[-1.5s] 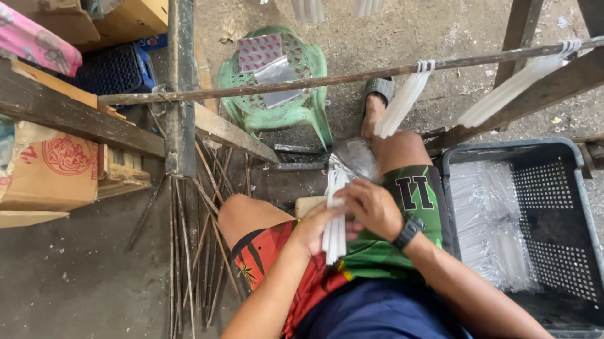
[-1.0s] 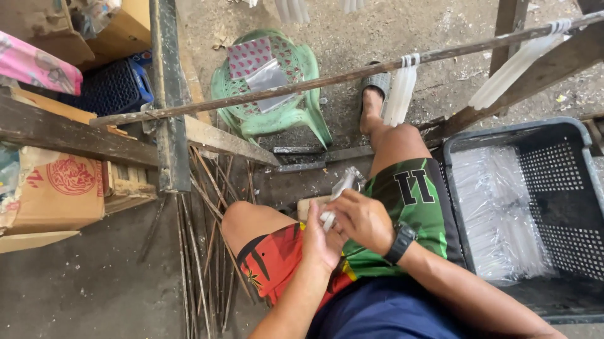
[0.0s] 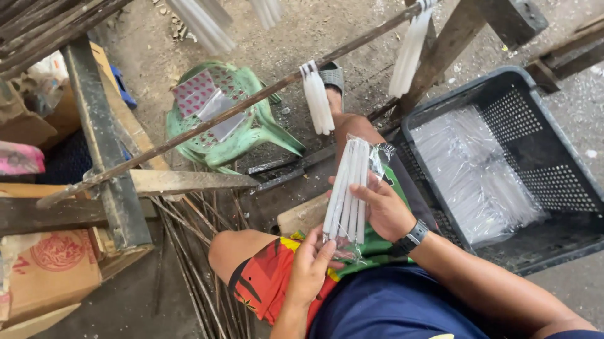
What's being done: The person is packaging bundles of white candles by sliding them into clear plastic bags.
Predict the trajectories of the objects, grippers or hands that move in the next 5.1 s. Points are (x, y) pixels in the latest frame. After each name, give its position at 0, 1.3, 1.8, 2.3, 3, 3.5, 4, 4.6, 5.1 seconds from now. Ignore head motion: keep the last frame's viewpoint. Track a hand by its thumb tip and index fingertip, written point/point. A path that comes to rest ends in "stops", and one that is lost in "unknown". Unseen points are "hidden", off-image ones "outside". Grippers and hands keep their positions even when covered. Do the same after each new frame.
bundle of white candles: (347, 190) (493, 179) (459, 181) hidden hidden hidden hidden hidden hidden
clear plastic bag: (353, 198) (495, 181) (460, 184) hidden hidden hidden hidden hidden hidden
bundle of white candles: (317, 100) (317, 100) (317, 100) (317, 100) (323, 137) (219, 181) (78, 214) (44, 275) (64, 327)
long wooden rod: (274, 89) (274, 89) (274, 89) (274, 89) (283, 97) (287, 71) (278, 44) (287, 48) (293, 50)
left hand: (334, 242)/(334, 224) (387, 216)/(383, 214) (389, 203)/(388, 210) (348, 165)/(342, 163) (344, 132)/(341, 134) (226, 169)/(235, 168) (65, 192)/(90, 182) (32, 261)/(62, 248) outside/(100, 309)
right hand: (351, 187)/(343, 170) (492, 177)/(491, 172) (465, 169)/(465, 183) (454, 176)/(451, 173) (335, 84)/(323, 56) (351, 38)/(345, 30) (362, 11)/(353, 5) unknown

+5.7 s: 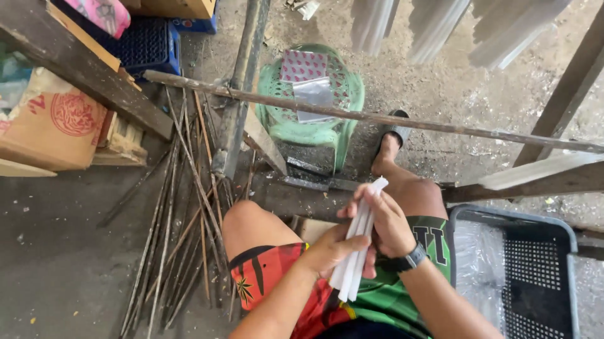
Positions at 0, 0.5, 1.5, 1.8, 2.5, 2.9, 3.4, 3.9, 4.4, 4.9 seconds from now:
bundle of white candles: (359, 240) (314, 190) (301, 180) (301, 178) (306, 176) (307, 181) (349, 220) (343, 228) (337, 232) (354, 275)
clear plastic bag: hidden hidden (317, 101) (315, 96) (303, 54) (355, 146) (369, 228) (370, 246) (373, 222) (382, 204)
left hand: (368, 240)/(372, 243) (326, 193)/(325, 196) (313, 177)/(311, 180) (313, 176)/(312, 180) (317, 177)/(318, 182) (320, 183)/(319, 188) (366, 252)/(357, 250) (366, 244)/(363, 249) (359, 242)/(357, 246) (372, 279)/(372, 283)
right hand: (368, 190)/(356, 200) (354, 119)/(353, 118) (336, 98)/(339, 105) (333, 83)/(339, 95) (331, 49)/(330, 54) (360, 131)/(359, 128) (371, 227)/(379, 231) (374, 254)/(379, 240) (388, 225)/(389, 223) (388, 216)/(380, 210)

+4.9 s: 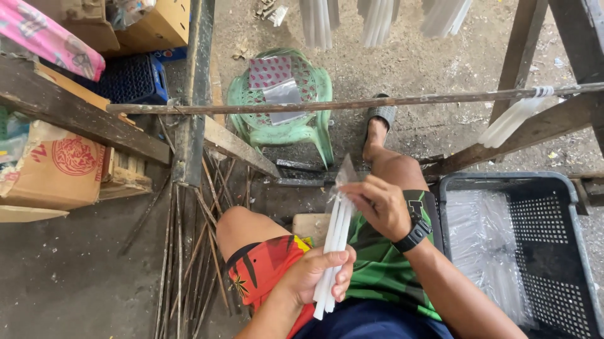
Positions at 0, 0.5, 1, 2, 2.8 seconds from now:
bundle of white candles: (333, 254) (338, 213) (329, 188) (390, 221) (516, 253)
clear plastic bag: (343, 183) (342, 201) (330, 193) (391, 226) (512, 254)
left hand: (347, 255)/(350, 259) (325, 205)/(345, 208) (323, 214)/(328, 199) (366, 248)/(368, 241) (413, 264)/(409, 252)
right hand: (351, 193)/(343, 189) (341, 196)/(337, 197) (343, 237)/(336, 242) (403, 214)/(390, 197) (520, 251)/(509, 241)

